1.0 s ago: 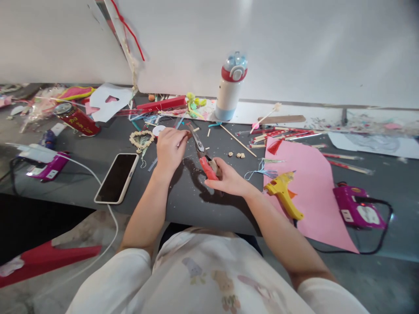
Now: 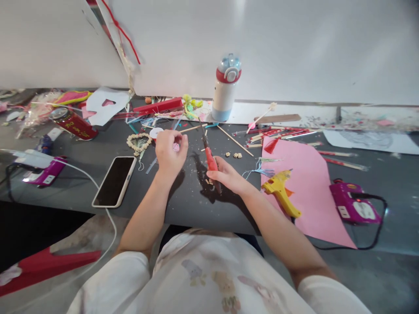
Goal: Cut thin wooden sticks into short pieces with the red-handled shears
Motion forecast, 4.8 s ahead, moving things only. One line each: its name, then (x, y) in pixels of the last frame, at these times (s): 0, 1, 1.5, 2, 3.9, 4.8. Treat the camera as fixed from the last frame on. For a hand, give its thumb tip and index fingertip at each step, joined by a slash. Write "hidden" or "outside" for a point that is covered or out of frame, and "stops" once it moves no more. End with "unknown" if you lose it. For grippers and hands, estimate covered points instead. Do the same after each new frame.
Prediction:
red-handled shears: (209, 154) (212, 147) (211, 148) (202, 160) (207, 152) (208, 150)
left hand: (188, 135)/(185, 140) (219, 156)/(219, 153) (217, 154)/(217, 153) (186, 138)/(185, 132) (217, 156)/(213, 156) (219, 159)/(216, 152)
right hand: (205, 170)/(210, 166) (208, 168)/(208, 161) (207, 168)/(208, 162) (200, 180)/(212, 173) (205, 171)/(205, 164) (205, 169)/(205, 158)

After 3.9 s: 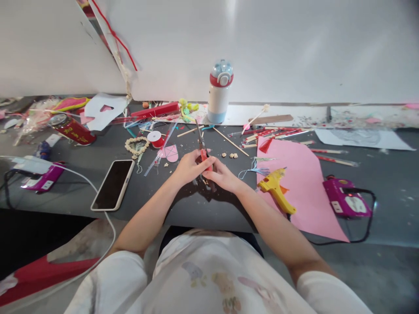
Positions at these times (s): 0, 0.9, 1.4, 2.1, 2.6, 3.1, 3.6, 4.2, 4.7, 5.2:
red-handled shears: (203, 153) (204, 151) (202, 156) (198, 163) (203, 157) (208, 151) stops
left hand: (213, 157)/(209, 157) (214, 159)/(212, 153) (185, 138)/(183, 134) (185, 139)/(185, 143) (183, 137)/(179, 132) (209, 155)/(211, 158) (211, 155)/(211, 152) (210, 157)/(206, 155) (213, 160)/(209, 156) (214, 158)/(210, 152)

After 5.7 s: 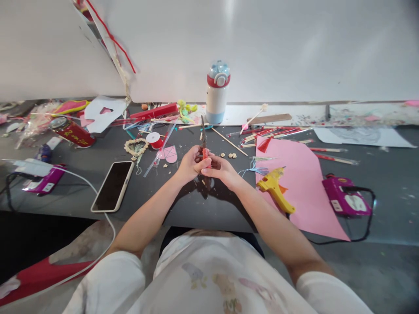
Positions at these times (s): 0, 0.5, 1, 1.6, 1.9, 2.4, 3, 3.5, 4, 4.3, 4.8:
red-handled shears: (204, 151) (201, 156) (197, 162) (196, 163) (196, 162) (206, 150) (204, 150) (205, 151) (199, 159) (197, 162) (197, 163)
thin wooden stick: (191, 127) (185, 132) (182, 135) (183, 135) (181, 135) (192, 126) (189, 128) (191, 128) (184, 133) stops
left hand: (211, 159)/(208, 152) (182, 139)/(178, 134) (180, 138)/(180, 137) (180, 138)/(181, 139) (179, 137)/(177, 136) (211, 156)/(211, 153) (213, 160)/(213, 158) (212, 158)/(208, 154) (183, 140)/(182, 134) (179, 138)/(181, 139) (179, 138)/(181, 140)
right hand: (200, 171)/(201, 165) (199, 173)/(202, 167) (197, 180)/(199, 166) (196, 181)/(198, 168) (197, 180)/(199, 169) (203, 167)/(202, 161) (202, 168)/(201, 163) (201, 167)/(203, 163) (199, 175)/(202, 167) (197, 178)/(201, 169) (196, 180)/(201, 170)

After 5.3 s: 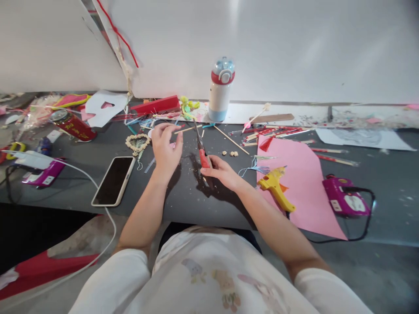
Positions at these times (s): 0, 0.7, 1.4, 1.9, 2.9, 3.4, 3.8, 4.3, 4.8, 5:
red-handled shears: (201, 155) (205, 148) (206, 147) (199, 157) stops
thin wooden stick: (189, 129) (193, 124) (193, 125) (188, 130) (181, 136) (183, 134) stops
left hand: (184, 133)/(182, 132) (215, 159)/(213, 154) (208, 151)/(201, 142) (185, 136)/(183, 133) (181, 138)/(178, 140) (182, 136)/(181, 136) stops

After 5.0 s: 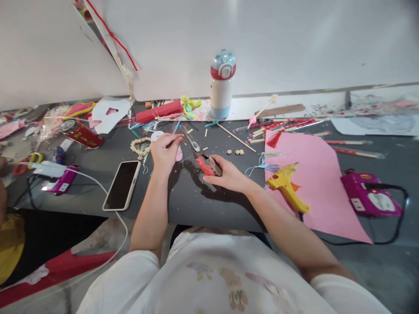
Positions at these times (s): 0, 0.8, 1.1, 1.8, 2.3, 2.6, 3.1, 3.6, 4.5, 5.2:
red-handled shears: (200, 160) (207, 149) (205, 149) (205, 150) (206, 152) (205, 152) (204, 153) (200, 160) (198, 160) (206, 148)
thin wooden stick: (185, 134) (191, 124) (190, 124) (189, 127) (190, 127) (189, 127) (188, 129) (184, 134) (182, 133) (190, 123)
left hand: (181, 137)/(184, 138) (207, 152)/(211, 145) (214, 160)/(217, 149) (214, 159)/(215, 152) (187, 133)/(192, 135) (186, 133)/(190, 135) (191, 137)/(193, 138) (183, 137)/(183, 135) (182, 135)/(182, 134) (215, 159)/(219, 150)
right hand: (202, 178)/(205, 166) (205, 166)/(205, 161) (203, 169)/(202, 160) (203, 170)/(201, 161) (204, 167)/(207, 163) (203, 168)/(208, 164) (203, 169)/(207, 164) (202, 177)/(203, 166) (200, 178)/(203, 166) (204, 168)/(204, 158)

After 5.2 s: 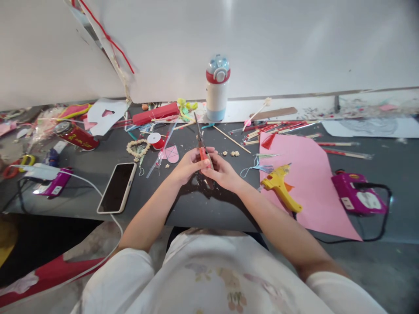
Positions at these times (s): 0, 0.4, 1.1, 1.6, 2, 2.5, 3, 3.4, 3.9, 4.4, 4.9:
red-handled shears: (202, 150) (200, 151) (204, 150) (196, 160) (195, 160) (195, 161) (204, 150) (206, 148) (200, 152) stops
thin wooden stick: (186, 126) (184, 127) (189, 127) (180, 136) (181, 138) (180, 138) (191, 128) (192, 126) (185, 129) (185, 130) (188, 134)
left hand: (210, 161)/(214, 151) (210, 161)/(211, 154) (194, 144)/(193, 141) (179, 140)/(179, 138) (179, 140)/(182, 141) (180, 140)/(183, 142) (185, 138)/(179, 132) (207, 150)/(213, 155) (212, 162)/(211, 156) (212, 159)/(211, 157) (185, 141)/(180, 136)
right hand: (200, 169)/(199, 160) (200, 170)/(198, 154) (202, 164)/(206, 162) (198, 176)/(202, 170) (197, 179)/(201, 170) (197, 178)/(204, 172) (201, 163)/(205, 162) (202, 163)/(204, 162) (198, 171)/(199, 155) (199, 170)/(199, 155) (200, 168)/(205, 167)

